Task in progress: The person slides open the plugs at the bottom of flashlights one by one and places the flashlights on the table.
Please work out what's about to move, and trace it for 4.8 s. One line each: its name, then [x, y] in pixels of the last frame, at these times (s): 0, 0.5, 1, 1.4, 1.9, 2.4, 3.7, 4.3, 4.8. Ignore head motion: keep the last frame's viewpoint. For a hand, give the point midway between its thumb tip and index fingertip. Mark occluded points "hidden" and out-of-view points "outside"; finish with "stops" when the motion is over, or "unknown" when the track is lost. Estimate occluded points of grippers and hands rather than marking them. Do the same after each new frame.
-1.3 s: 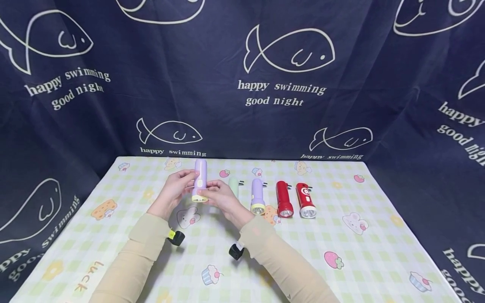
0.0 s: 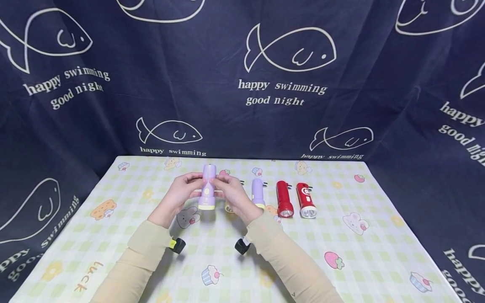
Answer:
purple flashlight with yellow rim: [208, 187] [208, 189] [209, 190] [208, 189] [210, 190] [214, 192] [220, 189] [223, 191] [225, 190]
left hand: [209, 178] [210, 173] [212, 174] [211, 173] [212, 173] [215, 175] [222, 175] [225, 179] [227, 177]
right hand: [215, 179] [214, 181] [214, 182] [215, 181] [218, 178] [219, 178] [225, 179] stops

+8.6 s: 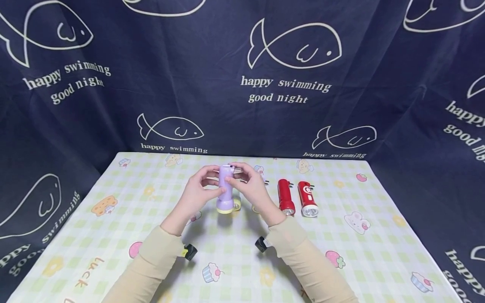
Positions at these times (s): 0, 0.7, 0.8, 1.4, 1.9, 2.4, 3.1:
purple flashlight with yellow rim: [226, 189] [217, 179] [215, 177] [212, 174] [210, 169] [206, 173] [202, 182]
left hand: [227, 179] [217, 168] [216, 168] [212, 171] [210, 176] [205, 178] [201, 186]
right hand: [232, 172] [225, 182] [223, 183] [220, 179] [217, 175] [213, 177] [210, 186]

